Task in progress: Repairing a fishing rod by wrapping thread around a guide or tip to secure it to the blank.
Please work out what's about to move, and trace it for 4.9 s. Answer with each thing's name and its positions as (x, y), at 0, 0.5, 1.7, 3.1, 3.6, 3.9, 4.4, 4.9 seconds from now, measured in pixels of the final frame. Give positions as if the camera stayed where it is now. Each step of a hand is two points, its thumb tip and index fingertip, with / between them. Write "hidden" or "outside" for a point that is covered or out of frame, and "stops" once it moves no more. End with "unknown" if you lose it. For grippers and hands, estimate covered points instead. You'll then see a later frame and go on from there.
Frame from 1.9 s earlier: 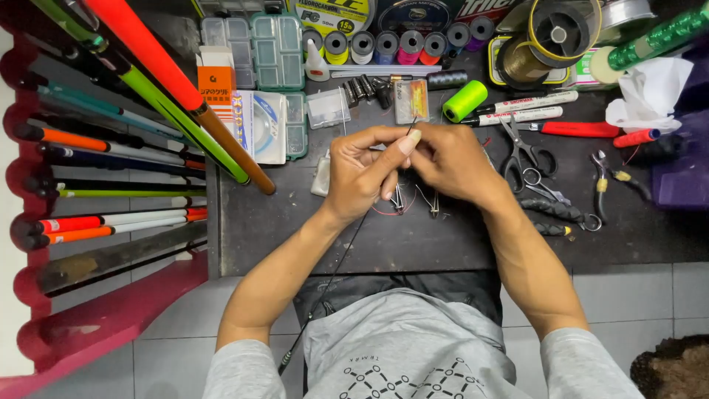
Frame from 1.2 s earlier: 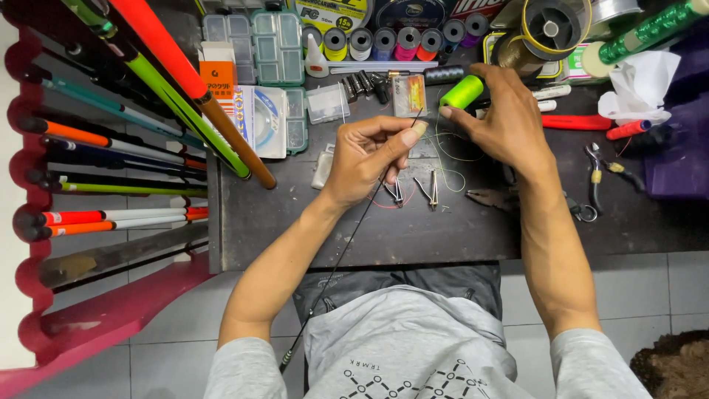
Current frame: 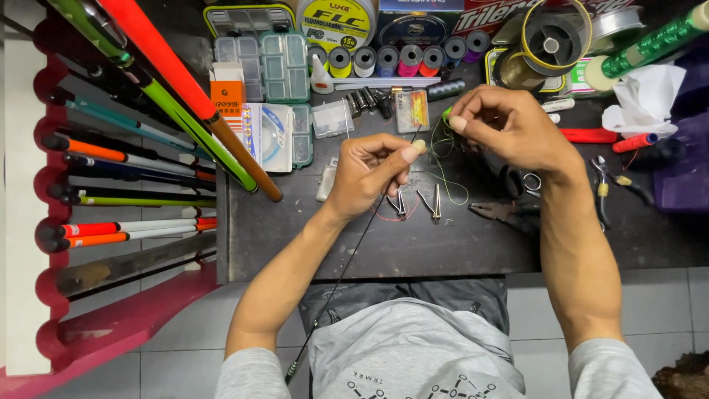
thin black fishing rod tip section: (354, 250) (360, 255) (384, 244) (411, 207) (398, 195) (374, 208) (370, 210) (369, 200)
neon green thread spool: (450, 115) (461, 103) (466, 109) (471, 98) stops
left hand: (414, 152)/(419, 149) (432, 165)/(444, 165) (440, 187)/(446, 189) (511, 105)/(518, 116) (492, 83)/(496, 81) (479, 69)/(483, 58) (480, 78)/(486, 59) (478, 69)/(477, 39)
right hand: (454, 124)/(459, 128) (456, 127)/(454, 135) (474, 90)/(478, 91) (562, 83)/(551, 93) (535, 73)/(534, 87) (563, 44)/(565, 47) (604, 39)/(604, 44) (588, 36)/(584, 54)

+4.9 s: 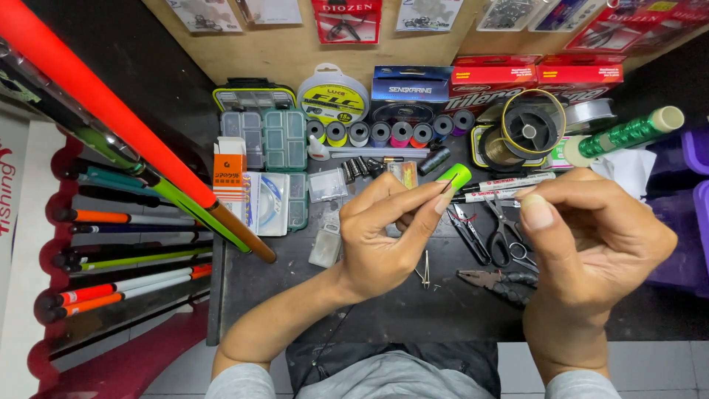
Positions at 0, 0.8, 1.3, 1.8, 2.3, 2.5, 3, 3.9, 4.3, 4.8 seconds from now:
thin black fishing rod tip section: (345, 318) (344, 317) (340, 321) (339, 322) (340, 323) (343, 321) (357, 307) stops
left hand: (445, 200)/(442, 180) (447, 203)/(445, 184) (447, 206)/(428, 173) (443, 204)/(434, 190) (442, 207)/(438, 188) (445, 208)/(446, 185) (444, 211)/(457, 191) (436, 210)/(451, 186) (437, 213)/(451, 192) (442, 218)/(460, 200)
right hand: (531, 197)/(532, 204) (505, 194)/(506, 199) (482, 196)/(483, 202) (476, 196)/(477, 205) (478, 195)/(479, 204) (475, 200)/(476, 206) (476, 216)/(483, 149) (483, 208)/(464, 151) (482, 207)/(465, 187) (474, 199)/(469, 187)

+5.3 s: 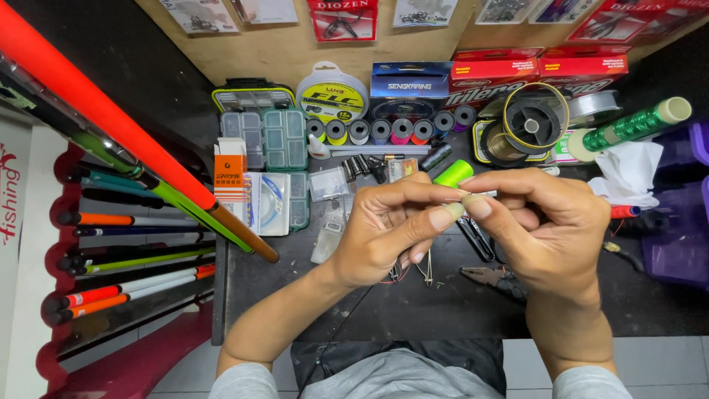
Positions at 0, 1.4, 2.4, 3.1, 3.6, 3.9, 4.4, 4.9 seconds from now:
thin black fishing rod tip section: (357, 305) (330, 333) (333, 328) (340, 323) stops
left hand: (445, 217)/(460, 199) (429, 211)/(431, 198) (426, 204)/(427, 194) (437, 217)/(432, 209) (437, 217)/(444, 205) (435, 216)/(453, 207) (441, 224)/(451, 205) (437, 221)/(448, 202)
right hand: (469, 196)/(471, 181) (460, 215)/(459, 215) (453, 210)/(455, 219) (456, 208)/(459, 217) (481, 203)/(484, 207) (487, 200)/(492, 205) (486, 202)/(488, 206) (481, 202)/(485, 209)

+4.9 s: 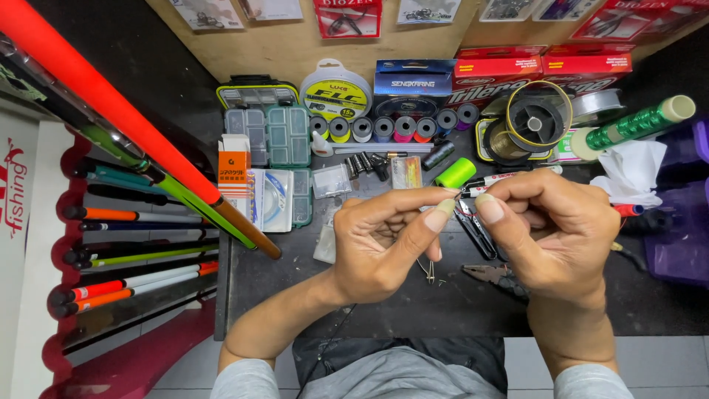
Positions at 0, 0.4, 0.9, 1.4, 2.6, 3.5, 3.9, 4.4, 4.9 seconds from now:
left hand: (439, 215)/(451, 196) (439, 217)/(451, 194) (440, 215)/(449, 192) (440, 217)/(447, 198) (432, 213)/(452, 204) (431, 211)/(461, 211) (444, 215)/(448, 200) (435, 214)/(464, 207) (438, 212)/(443, 197)

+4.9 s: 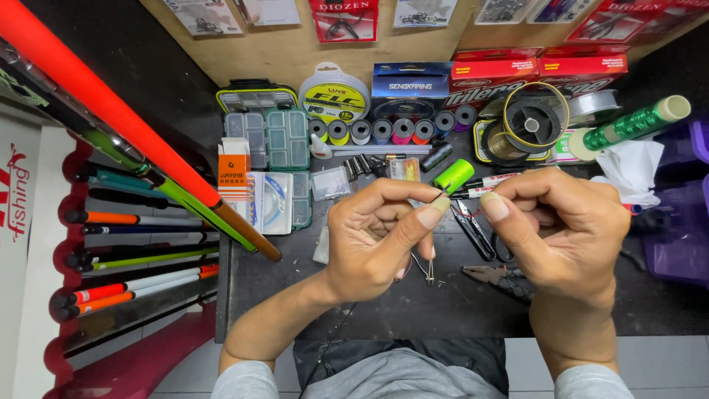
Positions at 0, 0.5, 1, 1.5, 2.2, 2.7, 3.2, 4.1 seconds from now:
thin black fishing rod tip section: (349, 314) (349, 314) (348, 315) (344, 319) (326, 338) (322, 348) (337, 353) (334, 354)
left hand: (434, 212)/(439, 197) (431, 211)/(453, 206) (434, 216)/(446, 199) (437, 220)/(455, 209) (446, 239)/(440, 221) stops
right hand: (489, 194)/(493, 200) (486, 196)/(489, 202) (485, 195)/(488, 202) (482, 196)/(487, 206) (465, 220)/(472, 230) (462, 233)/(471, 237) (487, 267)/(490, 213) (483, 225)/(477, 229)

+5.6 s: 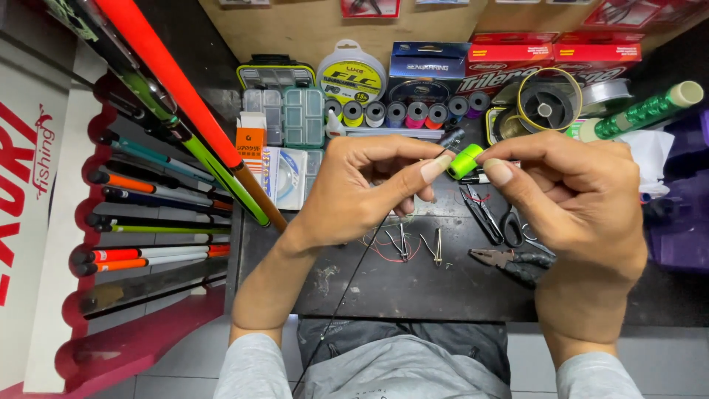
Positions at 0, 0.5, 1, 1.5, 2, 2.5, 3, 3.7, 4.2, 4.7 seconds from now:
thin black fishing rod tip section: (361, 260) (360, 250) (363, 246) (364, 246) (368, 248) (367, 248) stops
left hand: (436, 168)/(449, 157) (437, 161)/(441, 147) (439, 161)/(439, 145) (440, 156)/(444, 145) (445, 155)/(433, 143) (448, 156)/(432, 147) (432, 151)/(437, 142) (434, 149)/(423, 141) (435, 149)/(422, 134) (435, 146)/(410, 139)
right hand: (487, 161)/(484, 160) (484, 155)/(477, 161) (492, 156)/(489, 164) (503, 157)/(501, 169) (508, 158)/(504, 174) (511, 160)/(512, 169) (520, 152)/(522, 168) (518, 167)/(517, 171) (519, 169)/(522, 175) (519, 171)/(521, 176)

